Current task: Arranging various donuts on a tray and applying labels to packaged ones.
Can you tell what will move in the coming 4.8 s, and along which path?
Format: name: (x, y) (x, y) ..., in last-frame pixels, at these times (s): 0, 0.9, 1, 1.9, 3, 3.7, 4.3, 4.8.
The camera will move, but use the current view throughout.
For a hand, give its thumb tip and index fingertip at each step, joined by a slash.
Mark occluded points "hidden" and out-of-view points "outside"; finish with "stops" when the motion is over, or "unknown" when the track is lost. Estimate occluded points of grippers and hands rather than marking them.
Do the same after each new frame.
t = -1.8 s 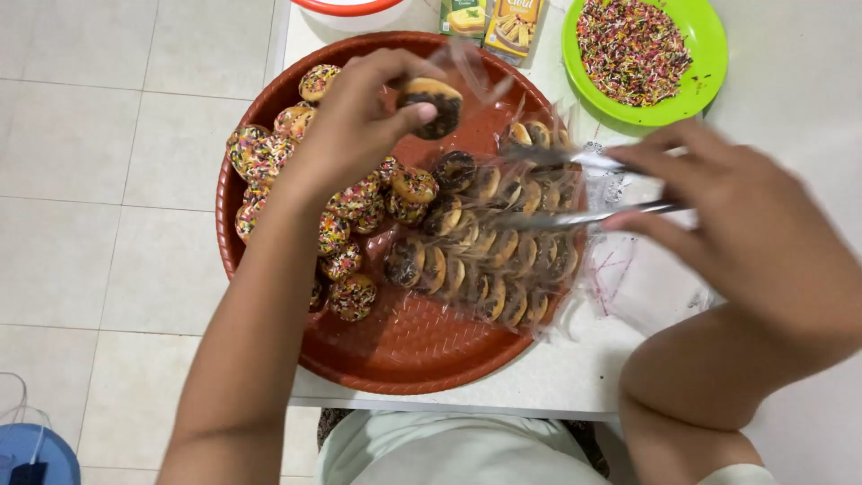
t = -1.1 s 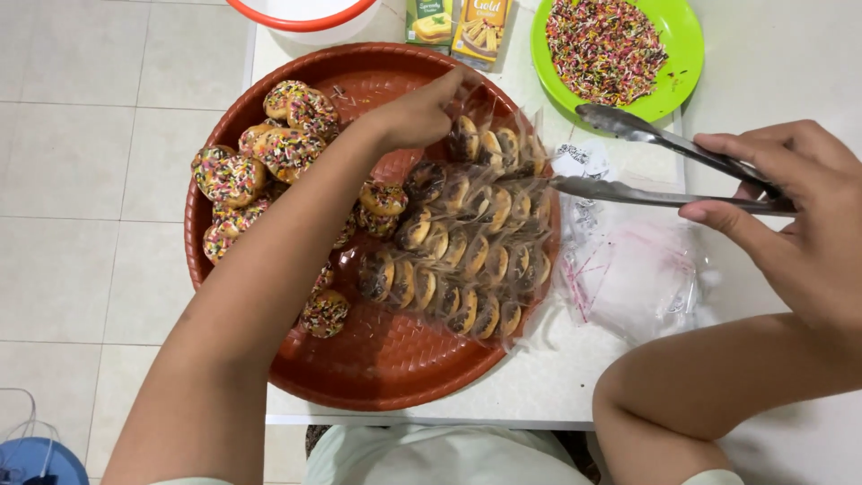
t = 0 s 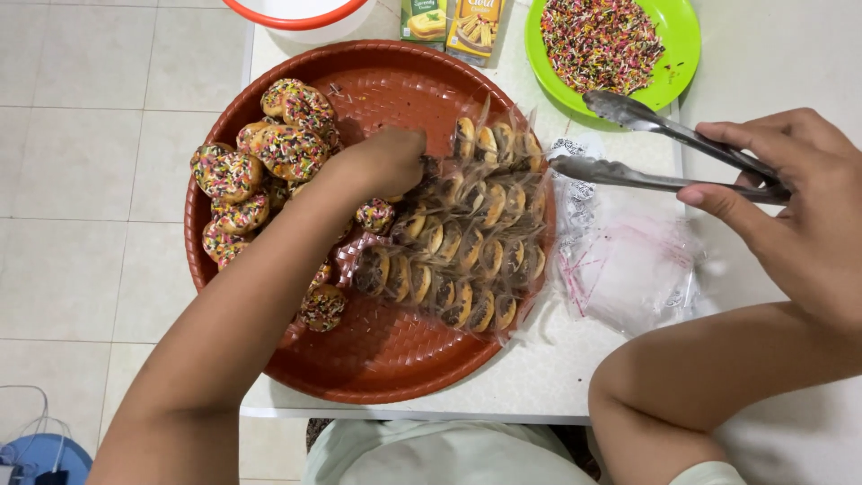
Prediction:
round red-brown tray: (369, 222) (369, 222) (369, 222) (346, 232) (353, 244) (393, 255) (388, 262) (388, 262)
metal tongs: (671, 155) (708, 131) (736, 88) (543, 87) (562, 170) (615, 92) (617, 160) (591, 179)
packaged chocolate donut: (463, 139) (463, 139) (463, 139) (463, 139) (463, 139) (463, 139) (277, 235) (284, 230)
packaged chocolate donut: (428, 172) (332, 213) stops
left hand: (405, 162)/(417, 150) (239, 105)/(252, 52) (154, 112)/(166, 74) (139, 254)/(160, 239) (162, 249)/(179, 255) (250, 376)/(265, 392) (211, 294)/(263, 238) (257, 264)/(268, 258)
right hand: (687, 191)/(702, 125) (721, 162)/(744, 102) (756, 129)/(770, 85) (550, 108)/(535, 116) (558, 212)/(547, 195) (619, 122)/(627, 121) (631, 181)/(654, 159) (590, 180)/(613, 143)

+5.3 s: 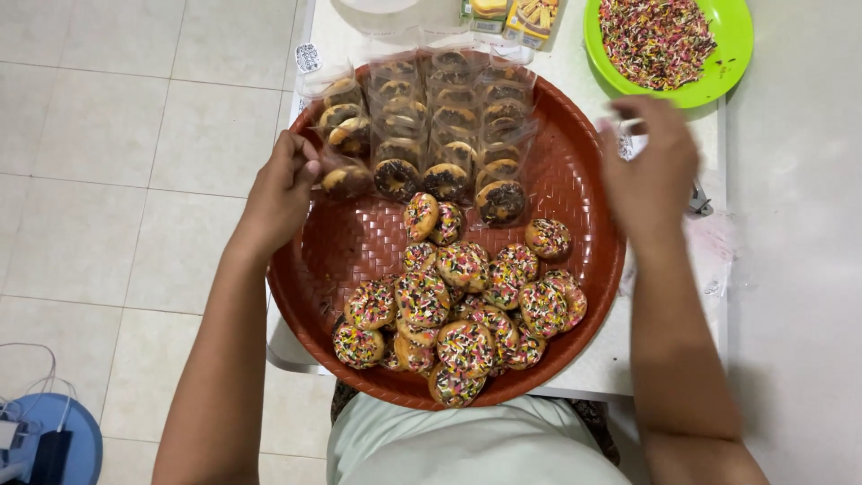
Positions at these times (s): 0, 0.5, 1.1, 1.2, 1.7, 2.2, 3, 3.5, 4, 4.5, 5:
metal tongs: (695, 197) (648, 160) (664, 154) (561, 187) (424, 215) (388, 232) (532, 185) (523, 177) (706, 166) (699, 203) (699, 203)
packaged chocolate donut: (345, 179) (340, 174) (334, 160) stops
rainbow sprinkle donut: (420, 216) (420, 216) (420, 216) (420, 216) (418, 213) (368, 252) (376, 252) stops
left hand: (311, 164)/(314, 157) (314, 179)/(301, 133) (295, 181)/(294, 131) (295, 180)/(294, 130) (297, 183)/(292, 127) (297, 186)/(292, 127) (319, 190)/(295, 120) (338, 187)/(291, 115) (330, 172)/(267, 103) (401, 195)/(368, 174) (408, 203)/(385, 154)
right hand: (601, 131)/(610, 109) (631, 190)/(669, 146) (662, 199)/(688, 123) (555, 236)/(555, 159) (463, 224)/(464, 199) (423, 240)/(403, 206) (565, 214)/(535, 175) (562, 227)/(546, 167) (696, 209)/(743, 166) (664, 187)/(697, 154) (544, 159)/(543, 137)

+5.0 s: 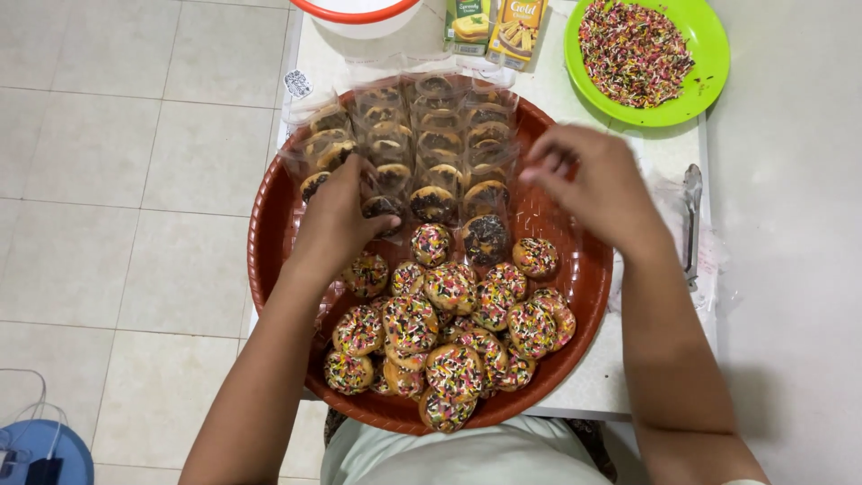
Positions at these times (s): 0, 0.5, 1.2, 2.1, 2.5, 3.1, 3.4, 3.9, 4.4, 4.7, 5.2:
packaged chocolate donut: (382, 213) (387, 205) (389, 205) (388, 185) (388, 177) stops
packaged chocolate donut: (434, 205) (434, 205) (434, 205) (445, 195) (460, 202) (462, 208) (462, 208) (460, 209) (460, 205) (462, 204) (462, 196)
packaged chocolate donut: (485, 238) (485, 208) (487, 214) (489, 197) stops
round black-and-white label sticker: hidden hidden hidden hidden (617, 139) (544, 157) (504, 150) (471, 201) stops
left hand: (396, 225)/(372, 179) (387, 213)/(372, 191) (429, 214)/(406, 183) (446, 213)/(452, 171) (456, 221)/(462, 189) (452, 221)/(448, 175) (455, 219)/(462, 185) (456, 222)/(468, 195) (457, 218)/(466, 189) stops
right hand: (528, 181)/(526, 161) (504, 210)/(512, 206) (513, 221)/(513, 214) (597, 172)/(595, 157) (610, 135)/(609, 135) (547, 155)/(549, 114) (507, 148)/(511, 128) (468, 198)/(473, 188) (479, 201)/(466, 182) (474, 194)/(459, 184) (474, 199)/(474, 189)

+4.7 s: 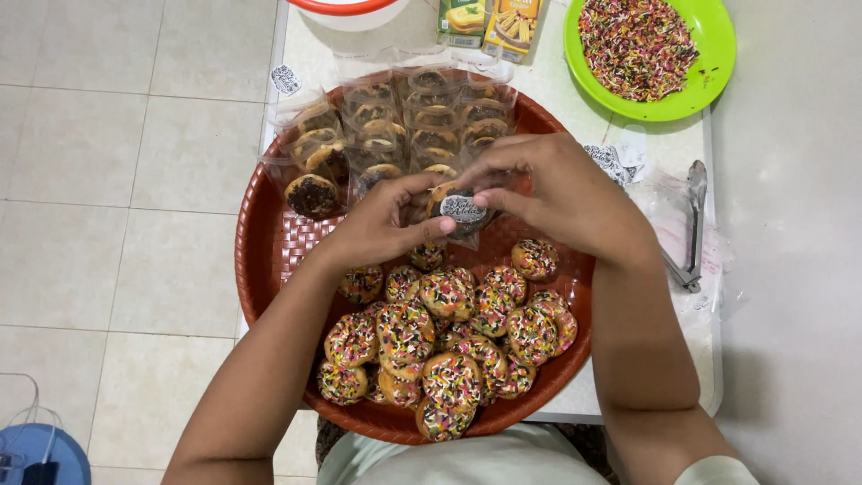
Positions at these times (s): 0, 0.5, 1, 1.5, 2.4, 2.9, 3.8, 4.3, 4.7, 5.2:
packaged chocolate donut: (458, 209) (457, 200) (557, 141) (538, 138) (538, 130) stops
packaged chocolate donut: (485, 202) (485, 202) (485, 202) (485, 202) (472, 212) (454, 199) (450, 203) (451, 205) (453, 209) (449, 214)
round black-and-white label sticker: (463, 209) (464, 203) (556, 145) (535, 139) stops
round black-and-white label sticker: hidden hidden hidden hidden hidden (666, 141) (590, 181) (531, 153) (485, 172) (461, 221)
left hand: (454, 226)/(463, 191) (452, 224)/(459, 187) (443, 210)/(447, 165) (438, 204)/(450, 165) (465, 253)/(469, 192) (457, 221)/(460, 177) (453, 225)/(459, 183) (455, 225)/(460, 188) (457, 228)/(468, 190) (460, 234)/(469, 203)
right hand: (470, 201)/(454, 189) (470, 205)/(470, 194) (560, 139)/(577, 130) (558, 149)/(574, 108) (487, 215)/(501, 208) (628, 165)/(651, 158) (599, 175)/(585, 183) (527, 167)/(532, 150) (483, 175)/(488, 156) (473, 225)/(472, 220)

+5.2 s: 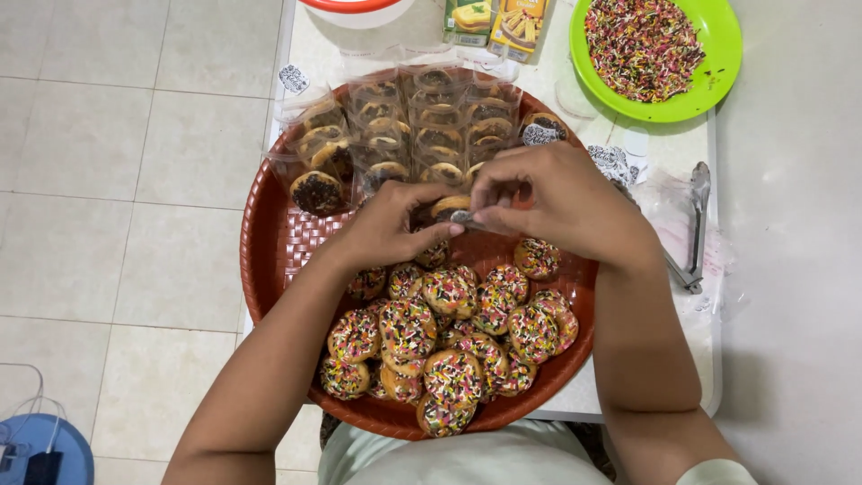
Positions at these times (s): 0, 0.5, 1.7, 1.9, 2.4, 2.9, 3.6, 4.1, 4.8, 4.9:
packaged chocolate donut: (454, 212) (457, 213) (465, 209) (464, 209) (463, 209) (466, 207) (566, 163) (545, 166) stops
round black-and-white label sticker: (466, 218) (466, 213) (469, 206) (468, 205) (468, 208) (470, 211) (564, 167) (544, 169) stops
left hand: (464, 232)/(473, 200) (465, 226)/(477, 200) (452, 206)/(466, 187) (449, 204)/(463, 188) (449, 204)/(462, 187) (450, 204)/(460, 185) (454, 216)/(462, 200) (458, 222)/(464, 210) stops
right hand: (478, 223)/(477, 217) (482, 213)/(476, 199) (485, 200)/(475, 190) (486, 204)/(474, 190) (487, 211)/(473, 196) (484, 195)/(481, 181) (569, 160)/(582, 149) (554, 156)/(570, 121) (507, 167)/(509, 159) (518, 165)/(517, 157)

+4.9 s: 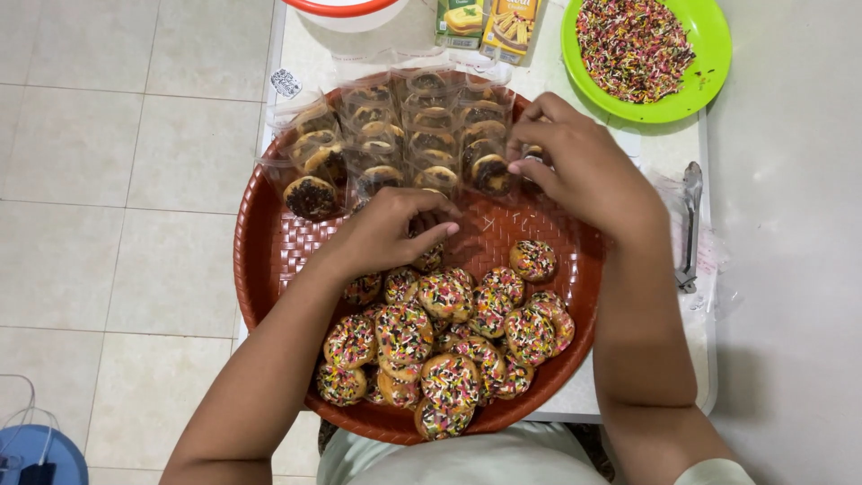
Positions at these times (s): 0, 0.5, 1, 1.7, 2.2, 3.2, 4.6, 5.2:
packaged chocolate donut: (490, 174) (457, 221) (456, 215) (454, 209) (458, 215) (457, 215) (459, 207) (461, 214)
round black-and-white label sticker: hidden hidden hidden (660, 134) (489, 171) (461, 221) (457, 211) (464, 222)
left hand: (456, 230)/(459, 219) (468, 252)/(473, 219) (459, 234)/(462, 187) (458, 228)/(466, 191) (461, 239)/(467, 190) (461, 239)/(471, 203) (454, 220)/(463, 193) (461, 237)/(459, 211)
right hand: (512, 168)/(511, 160) (478, 227)/(492, 225) (615, 164)/(617, 147) (634, 150)/(630, 144) (498, 167)/(498, 160) (475, 189)/(476, 206) (490, 178)/(478, 169) (452, 223)/(448, 170)

